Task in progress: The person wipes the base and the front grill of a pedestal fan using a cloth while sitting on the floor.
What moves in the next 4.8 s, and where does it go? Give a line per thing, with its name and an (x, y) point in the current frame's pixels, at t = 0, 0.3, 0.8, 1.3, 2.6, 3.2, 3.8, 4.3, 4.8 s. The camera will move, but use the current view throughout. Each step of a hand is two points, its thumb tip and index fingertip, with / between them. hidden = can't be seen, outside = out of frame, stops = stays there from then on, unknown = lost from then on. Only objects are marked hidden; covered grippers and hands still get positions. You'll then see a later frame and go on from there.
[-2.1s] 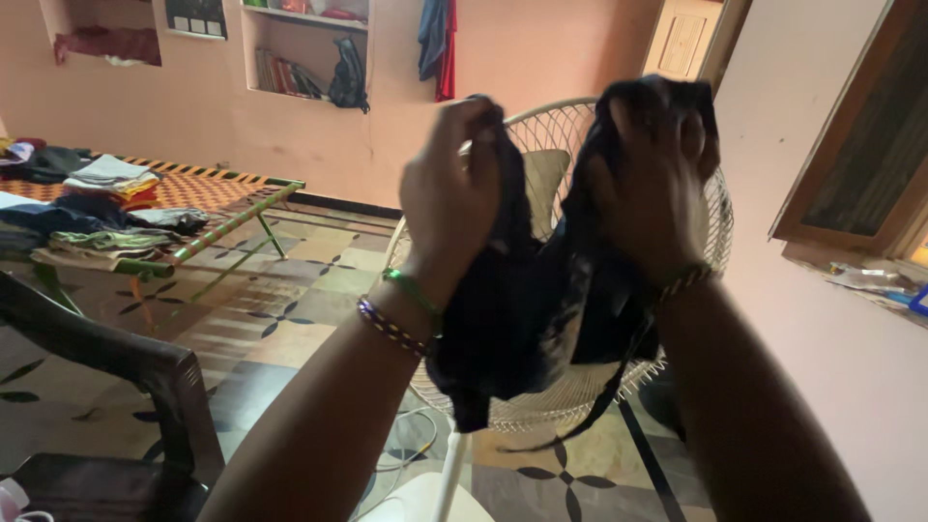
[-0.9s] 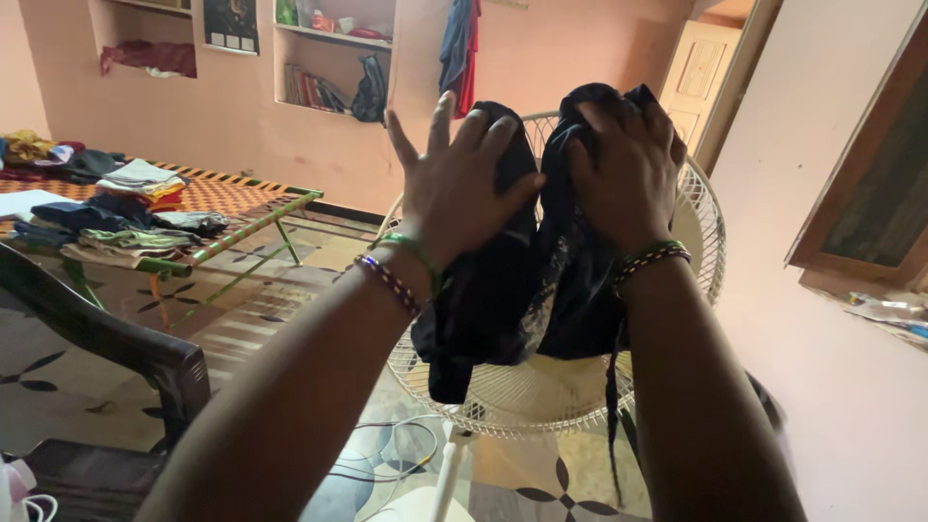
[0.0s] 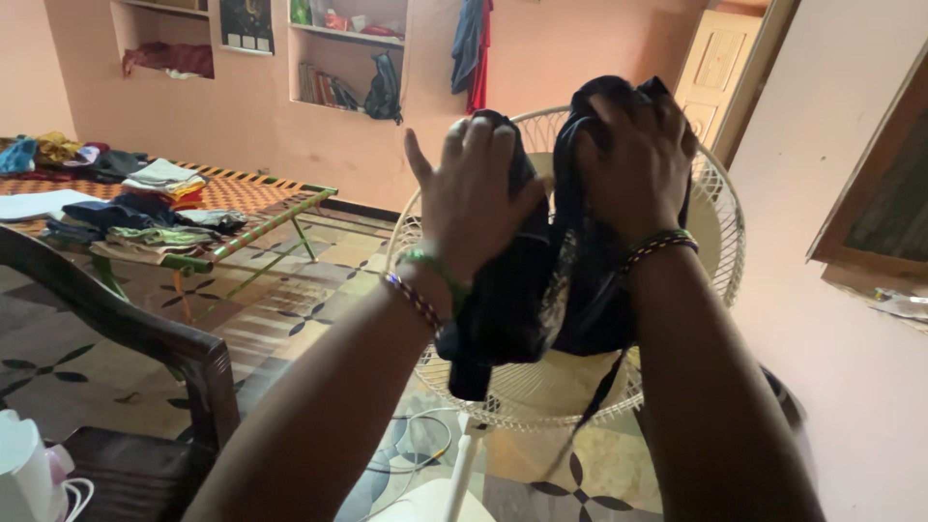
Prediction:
dark navy cloth: (551, 268) (565, 288) (555, 277) (551, 273) (554, 284) (540, 277) (548, 291) (559, 285) (573, 290)
left hand: (540, 193)/(504, 148) (553, 302)/(551, 221) (533, 226)/(506, 166) (531, 239)/(508, 167) (500, 250)/(462, 197) (478, 225)/(438, 178) (485, 251)/(432, 192) (513, 323)/(500, 267) (534, 355)/(515, 295)

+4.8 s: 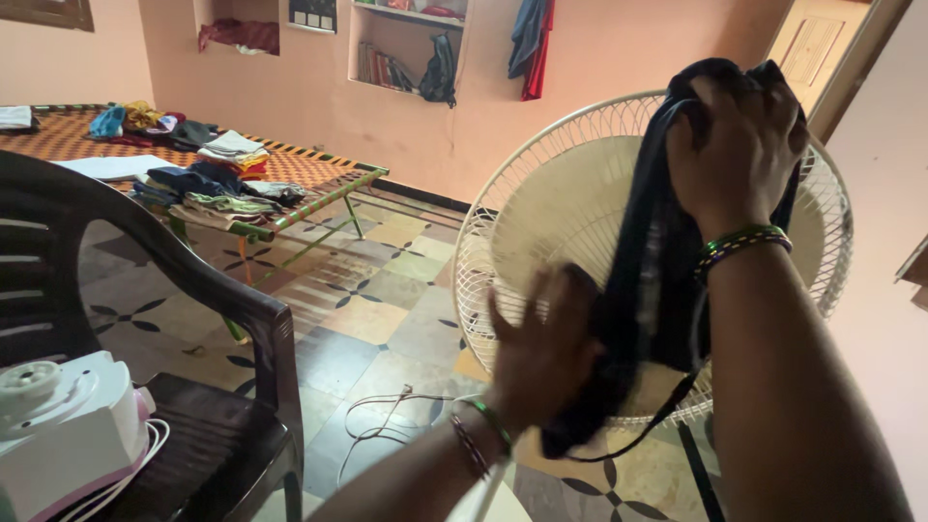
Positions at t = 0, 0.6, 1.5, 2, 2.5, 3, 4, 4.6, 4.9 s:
dark navy cloth: (648, 283) (633, 285) (615, 297) (530, 379) (566, 389) (609, 410) (618, 444) (598, 425) (652, 417)
left hand: (599, 346)/(586, 282) (547, 293)/(495, 244) (542, 348)/(494, 308) (452, 309)/(494, 333) (442, 311)/(451, 290) (598, 386)/(628, 362) (596, 385)/(609, 357) stops
right hand: (682, 125)/(699, 91) (694, 129)/(706, 91) (674, 140)/(684, 98) (566, 348)/(576, 298) (621, 336)/(672, 287) (592, 370)/(605, 331) (740, 391)/(726, 363) (659, 375)/(688, 353) (733, 325)/(767, 311)

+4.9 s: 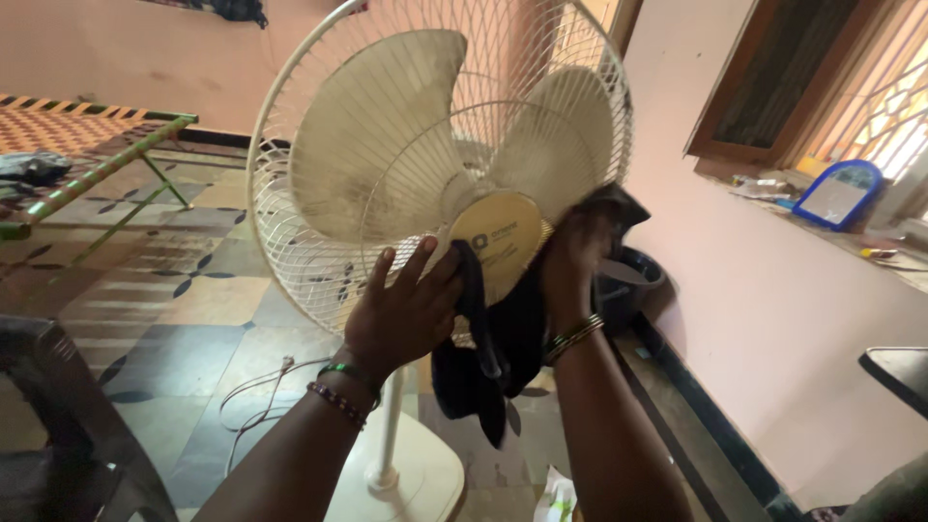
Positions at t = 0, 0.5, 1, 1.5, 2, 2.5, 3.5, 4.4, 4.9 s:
dark navy cloth: (510, 326) (536, 276) (530, 281) (526, 268) (557, 237) (546, 247) (544, 240) (558, 252) (548, 253)
left hand: (455, 311)/(458, 275) (450, 309)/(458, 270) (453, 297)/(463, 263) (526, 164)/(539, 121) (515, 190)/(524, 140) (514, 188)/(522, 136) (515, 198)/(524, 147) stops
right hand: (569, 225)/(594, 206) (588, 137)/(620, 106) (588, 156)/(611, 127) (556, 206)/(585, 167) (612, 80)/(610, 67) (600, 103)/(621, 69) (588, 116)/(610, 78) (626, 71)/(629, 63) (609, 115)/(621, 84)

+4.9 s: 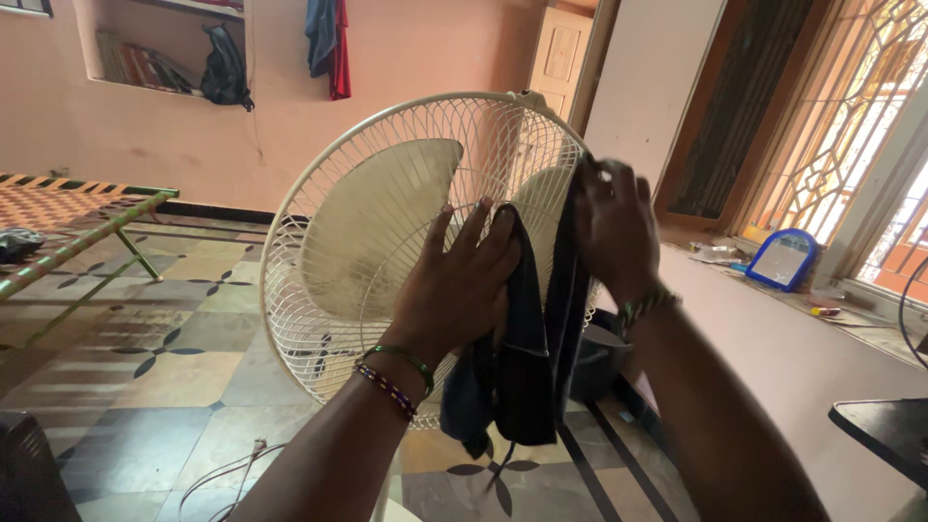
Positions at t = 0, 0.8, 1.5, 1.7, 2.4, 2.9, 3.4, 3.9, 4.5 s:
dark navy cloth: (534, 326) (561, 313) (546, 322) (522, 337) (549, 315) (528, 326) (538, 326) (565, 310) (528, 315)
right hand: (580, 202)/(587, 176) (616, 135)/(617, 120) (585, 164)/(583, 147) (563, 240)/(561, 209) (581, 133)/(576, 136) (569, 171)/(584, 150) (563, 171)/(584, 155) (583, 123)/(581, 85) (558, 159)/(587, 103)

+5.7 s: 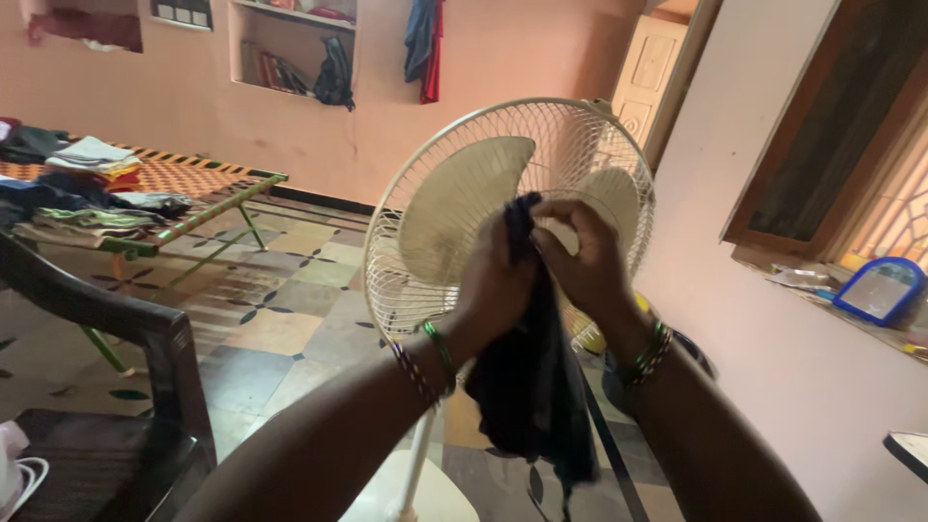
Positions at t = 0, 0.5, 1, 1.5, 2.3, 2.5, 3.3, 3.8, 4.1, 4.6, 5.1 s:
dark navy cloth: (531, 355) (445, 137) (459, 115) (444, 121) (355, 244) (442, 106) (494, 167) (488, 176) (459, 196) (378, 182) (364, 297)
left hand: (529, 251)/(519, 204) outside (585, 90)/(569, 77) (544, 112)/(561, 112) (391, 142)/(377, 148) (456, 29)/(460, 45) (391, 116)/(394, 130) (574, 108)/(579, 70) (511, 130)/(488, 115) (477, 160)/(473, 137) (362, 234)/(364, 244)
right hand: (546, 231)/(548, 214) (585, 92)/(592, 75) (572, 99)/(572, 104) (574, 102)/(583, 94) (584, 98)/(580, 98) (580, 98)/(577, 100) (575, 97)/(575, 97) (565, 104)/(579, 78) (570, 100)/(571, 94) (583, 114)/(588, 111) unknown

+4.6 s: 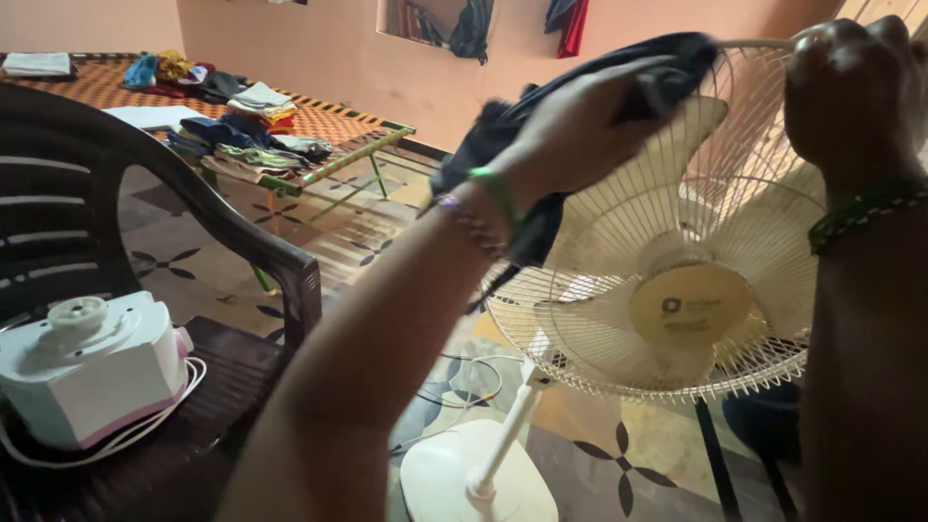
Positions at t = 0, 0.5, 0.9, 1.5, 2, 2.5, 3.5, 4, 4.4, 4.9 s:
dark navy cloth: (522, 145) (486, 274) (470, 197) (513, 360) (475, 78) (444, 395) outside outside (875, 259) (857, 202)
left hand: (656, 125)/(652, 93) (494, 204)/(493, 215) (560, 136)/(543, 129) (469, 264)/(505, 260) (688, 67)/(669, 57) (437, 292)/(451, 300) (912, 151)/(914, 67) (875, 79)/(786, 43) (868, 88)/(778, 50) (872, 119)/(793, 49)

